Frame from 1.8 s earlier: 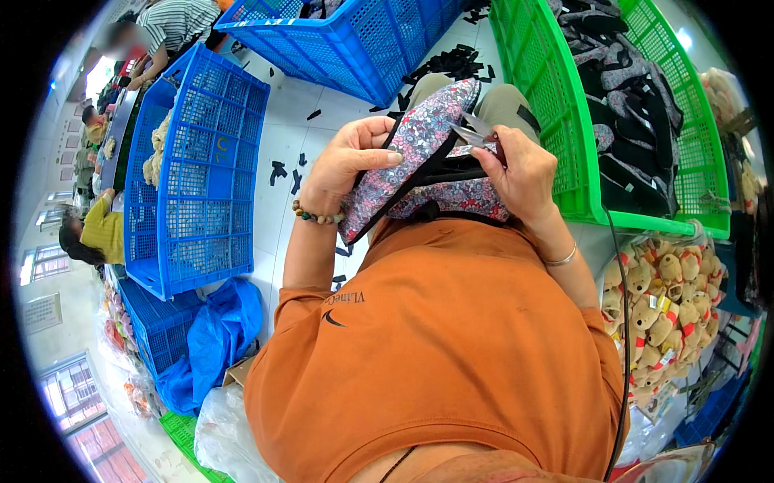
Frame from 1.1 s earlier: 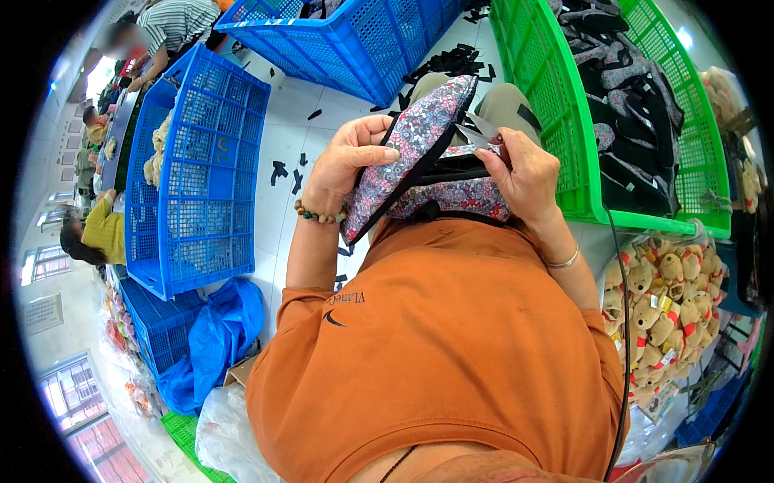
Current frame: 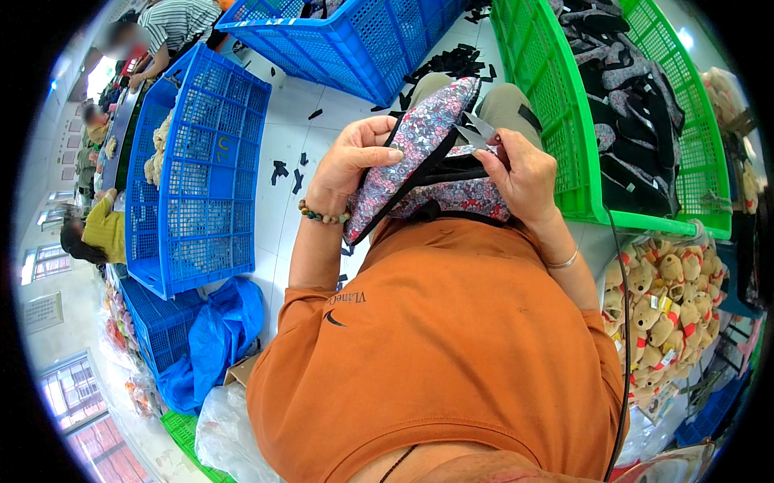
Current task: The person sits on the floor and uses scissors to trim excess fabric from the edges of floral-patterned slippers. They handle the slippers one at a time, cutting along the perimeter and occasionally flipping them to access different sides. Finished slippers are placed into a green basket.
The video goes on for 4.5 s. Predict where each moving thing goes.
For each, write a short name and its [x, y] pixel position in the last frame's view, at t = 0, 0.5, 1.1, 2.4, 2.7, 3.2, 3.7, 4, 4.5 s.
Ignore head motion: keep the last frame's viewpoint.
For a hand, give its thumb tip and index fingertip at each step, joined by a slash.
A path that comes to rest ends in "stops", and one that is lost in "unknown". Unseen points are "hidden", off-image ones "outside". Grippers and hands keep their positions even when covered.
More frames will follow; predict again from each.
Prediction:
small metal thread scissors: [483, 135] [477, 135] [475, 137] [500, 124] [478, 125] [471, 127] [469, 154] [477, 132] [477, 131]
floral slipper with black sole: [411, 150] [417, 153] [416, 153] [413, 151] [410, 136] [403, 131] [401, 114] [401, 159] [403, 156]
left hand: [401, 153]/[414, 127] [408, 155]/[421, 132] [409, 156]/[422, 132] [402, 149]/[420, 128] [401, 106]/[418, 106] [380, 75]/[400, 70] [415, 119]/[413, 114] [435, 204]/[430, 178] [413, 149]/[435, 138]
right hand: [475, 154]/[494, 139] [471, 150]/[489, 142] [473, 150]/[494, 142] [490, 133]/[506, 135] [474, 138]/[487, 134] [472, 140]/[482, 141] [454, 169]/[463, 159] [465, 145]/[461, 145] [466, 145]/[465, 146]

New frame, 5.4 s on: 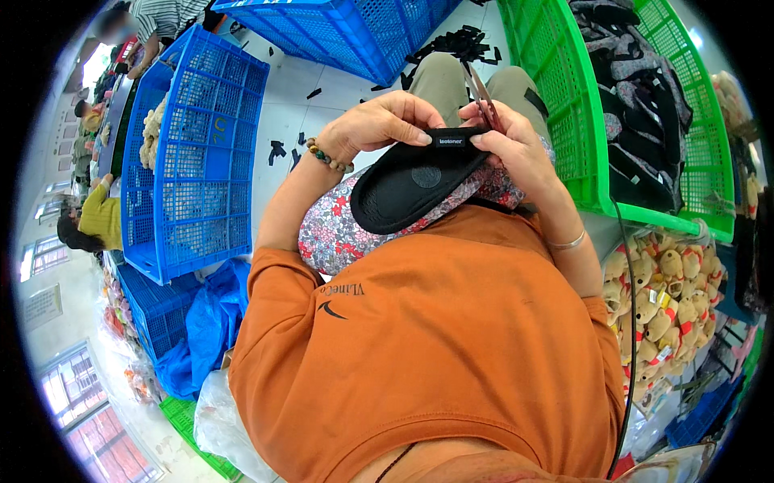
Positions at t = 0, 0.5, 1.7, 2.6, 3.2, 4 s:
small metal thread scissors: [483, 101] [510, 83] [549, 95] [506, 95] [521, 91] [485, 116]
floral slipper with black sole: [393, 199] [388, 177] hidden hidden hidden hidden
floral slipper with black sole: [460, 144] [460, 144] [478, 146] [451, 157] [461, 157] [423, 128]
left hand: [427, 141]/[442, 137] [410, 112]/[413, 105] [440, 165]/[441, 140] [456, 141]/[458, 123] [471, 113]/[483, 116] [433, 89]/[448, 79]
right hand: [476, 138]/[464, 116] [502, 103]/[489, 98] [535, 107]/[527, 101] [494, 111]/[495, 119] [503, 111]/[498, 112] [486, 130]/[501, 135]

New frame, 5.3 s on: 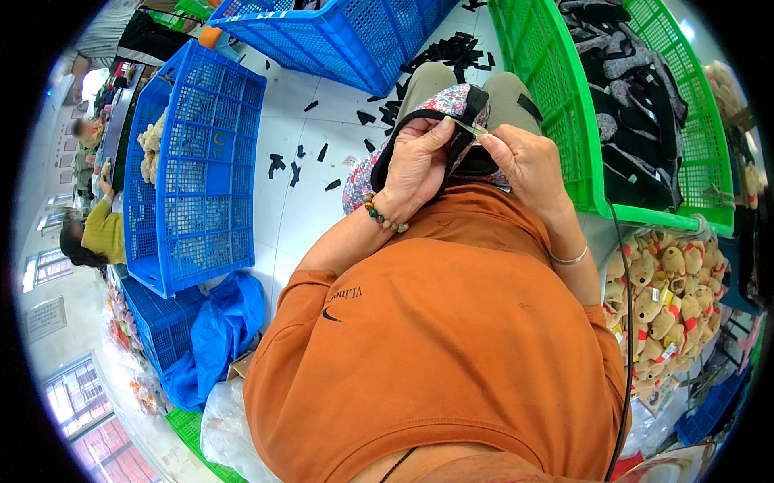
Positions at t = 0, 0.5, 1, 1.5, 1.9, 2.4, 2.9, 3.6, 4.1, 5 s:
small metal thread scissors: [474, 130] [514, 106] [478, 129] [488, 118] [479, 136] [485, 116] [478, 119] [473, 121] [471, 134] [473, 150]
floral slipper with black sole: [417, 142] [417, 143] [416, 144] [415, 145] [419, 144] [422, 147] [413, 157] [376, 198] [369, 204] [376, 209]
left hand: [445, 119]/[452, 108] [445, 114]/[449, 110] [424, 108]/[439, 103] [430, 113]/[446, 106] [415, 106]/[427, 96] [433, 110]/[446, 105] [451, 143]/[470, 133] [428, 140]/[435, 140] [433, 134]/[436, 135] [439, 134]/[443, 134]
right hand: [481, 140]/[502, 152] [516, 115]/[531, 136] [475, 144]/[501, 143] [488, 134]/[516, 141] [475, 148]/[499, 137] [478, 127]/[497, 127] [476, 139]/[489, 118] [466, 151]/[456, 130] [452, 145]/[455, 139] [470, 165]/[497, 162]

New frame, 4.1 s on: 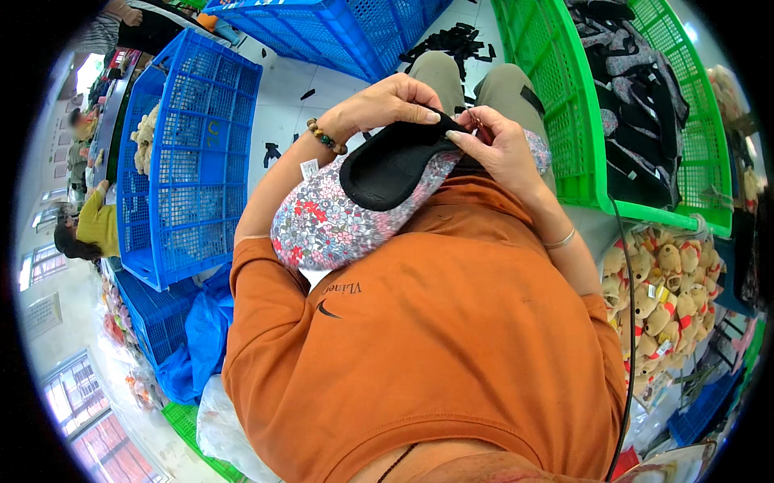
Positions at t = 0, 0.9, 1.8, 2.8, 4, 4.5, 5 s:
small metal thread scissors: [475, 123] [477, 140] [477, 140] [470, 138] [471, 115] [478, 112] [472, 115]
left hand: [436, 122]/[439, 124] [442, 123]/[445, 123] [436, 123]/[437, 129] [441, 125]/[444, 132] [442, 110]/[438, 109] [435, 111]/[450, 107] [438, 108]/[443, 113]
right hand: [456, 134]/[458, 127] [474, 154]/[502, 152] [475, 154]/[500, 151] [472, 151]/[496, 149] [440, 144]/[449, 132] [456, 146]/[453, 130] [449, 160]/[444, 131]

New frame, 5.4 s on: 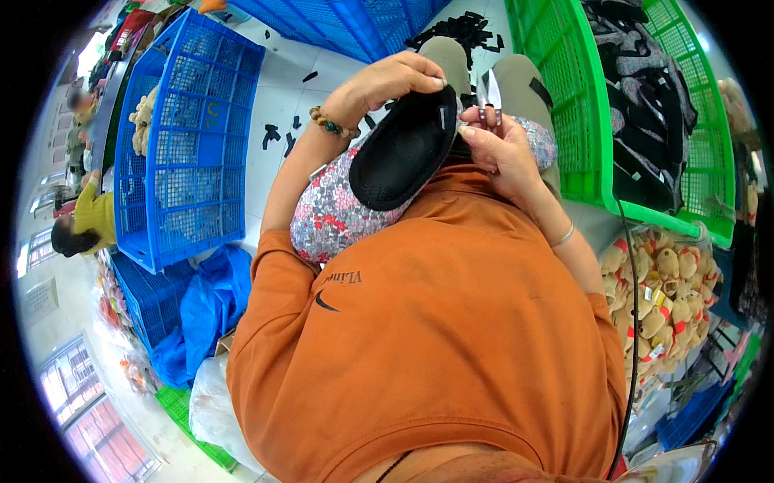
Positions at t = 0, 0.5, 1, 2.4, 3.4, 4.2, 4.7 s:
small metal thread scissors: [489, 103] [505, 108] [522, 115] [559, 95] [512, 103] [513, 112] [517, 108]
floral slipper with black sole: [375, 179] [421, 154] [470, 83] [430, 106] [433, 117] [429, 112] [426, 108]
left hand: [439, 85]/[444, 90] [455, 63]/[470, 65] [449, 121]/[457, 85] [409, 124]/[418, 104] [416, 131]/[423, 115] [413, 127]/[415, 106] [413, 127]/[410, 105]
right hand: [468, 136]/[467, 120] [451, 166]/[458, 153] [505, 105]/[496, 117] [551, 110]/[538, 118] [506, 110]/[524, 118] [507, 121]/[528, 124] [505, 119]/[525, 118]

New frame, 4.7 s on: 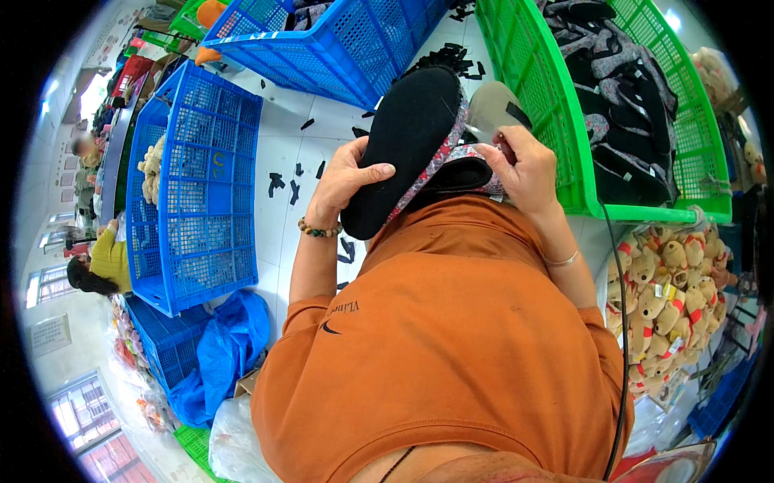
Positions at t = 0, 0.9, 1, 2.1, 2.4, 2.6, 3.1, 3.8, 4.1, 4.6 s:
small metal thread scissors: [486, 138] [485, 135] [476, 138] [529, 126] [515, 124] [493, 141] [498, 146] [465, 154] [490, 145] [466, 150]
floral slipper with black sole: [406, 150] [424, 154] [421, 157] [369, 118] hidden hidden hidden hidden hidden hidden
floral slipper with black sole: [460, 175] [460, 175] [460, 175] [460, 175] [460, 175] [434, 175] [412, 176] [399, 179] [406, 145] [396, 124]
left hand: [396, 170]/[393, 148] [404, 190]/[389, 161] [403, 189]/[392, 159] [352, 137]/[341, 109] [303, 18]/[286, 7] [427, 155]/[421, 143] [401, 164]/[399, 166] [451, 203]/[445, 200] [388, 121]/[425, 115] [377, 115]/[403, 112]
right hand: [475, 150]/[495, 145] [475, 137]/[488, 108] [465, 142]/[475, 114] [511, 120]/[513, 131] [499, 126]/[504, 132] [485, 149]/[496, 148] [482, 150]/[490, 140] [458, 165]/[451, 152] [471, 152]/[472, 138] [469, 161]/[480, 155]

